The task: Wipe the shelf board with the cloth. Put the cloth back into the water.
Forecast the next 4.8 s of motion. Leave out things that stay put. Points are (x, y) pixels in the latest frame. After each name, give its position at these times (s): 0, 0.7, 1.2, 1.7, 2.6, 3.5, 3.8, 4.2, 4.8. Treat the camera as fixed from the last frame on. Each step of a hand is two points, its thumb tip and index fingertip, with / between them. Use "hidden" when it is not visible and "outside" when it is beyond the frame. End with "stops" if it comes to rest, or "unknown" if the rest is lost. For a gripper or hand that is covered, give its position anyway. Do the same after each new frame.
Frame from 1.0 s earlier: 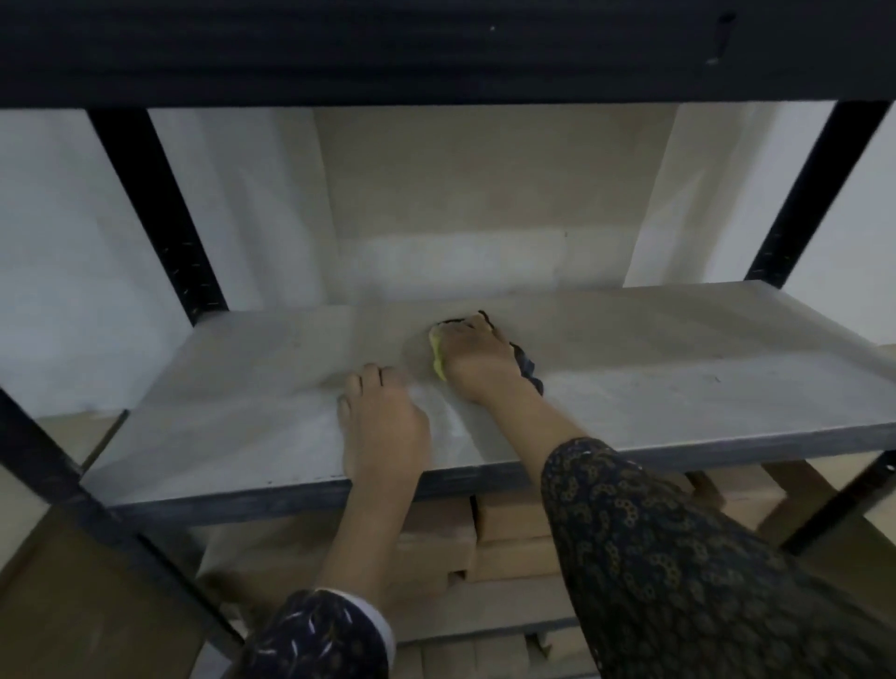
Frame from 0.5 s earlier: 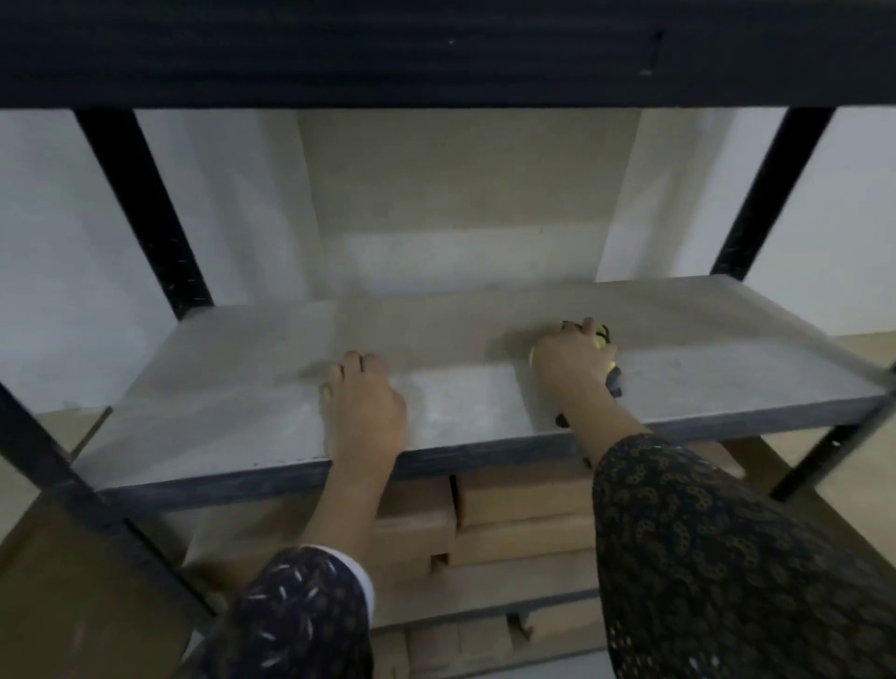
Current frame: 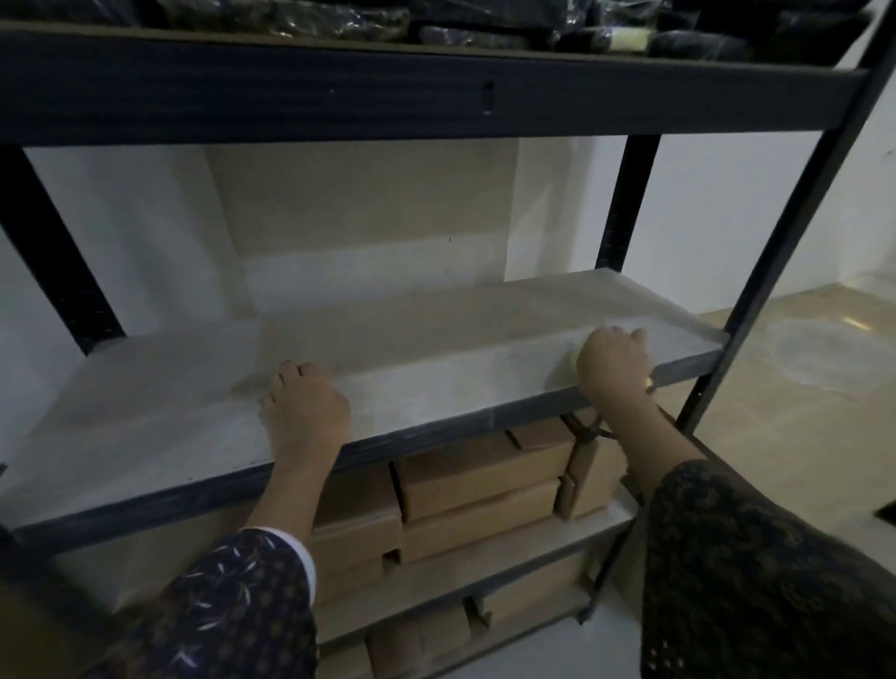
yellow cloth with dark trim: (605, 364) (487, 298) (576, 310) (713, 342) (575, 319) (694, 315) (699, 330) (721, 419) (685, 438)
left hand: (318, 390)/(306, 378) (439, 351)/(426, 337) (434, 348)/(428, 342) (441, 352)/(427, 340) (531, 332)/(516, 324) (522, 338)/(509, 319) (523, 339)/(509, 319) (606, 346)/(608, 356) (687, 397)/(685, 398)
right hand: (593, 357)/(597, 353) (466, 301)/(466, 293) (551, 306)/(558, 299) (678, 342)/(679, 338) (542, 335)/(541, 330) (658, 316)/(669, 307) (681, 341)/(688, 325) (709, 364)/(699, 368) (688, 385)/(679, 357)

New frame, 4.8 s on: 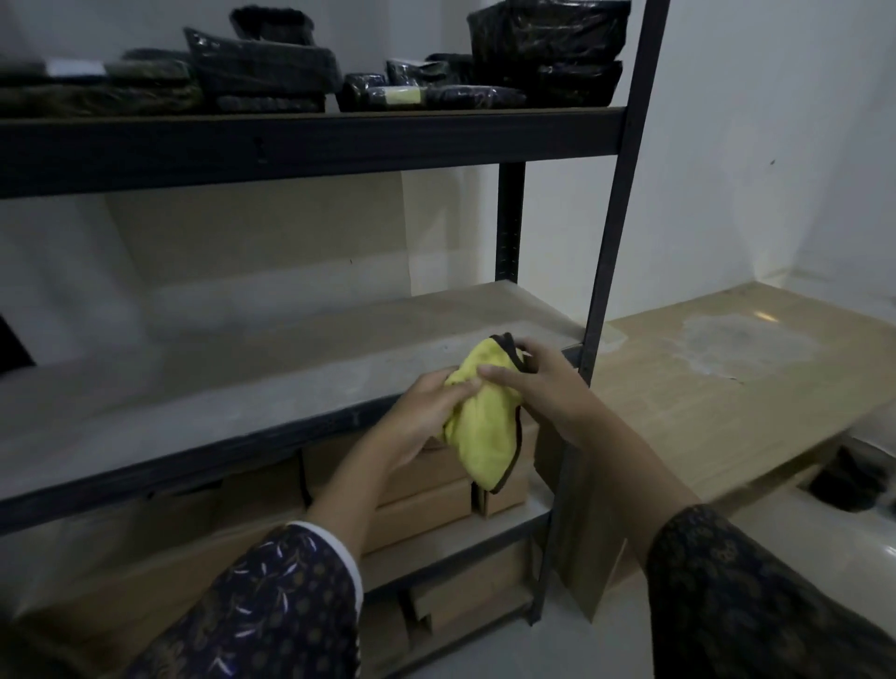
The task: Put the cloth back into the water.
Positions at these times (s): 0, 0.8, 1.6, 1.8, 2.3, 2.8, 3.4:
yellow cloth with dark trim: (486, 413) (584, 396) (758, 374) (752, 354) (718, 327) (656, 299) (598, 323)
left hand: (480, 378)/(489, 380) (563, 329)/(570, 328) (717, 331)/(719, 331) (723, 321)/(724, 316) (684, 302)/(682, 314) (643, 288)/(638, 296) (590, 337)/(584, 334)
right hand: (479, 367)/(489, 347) (603, 371)/(604, 365) (774, 346)/(764, 340) (781, 340)/(768, 329) (730, 284)/(739, 288) (666, 292)/(658, 273) (600, 322)/(594, 308)

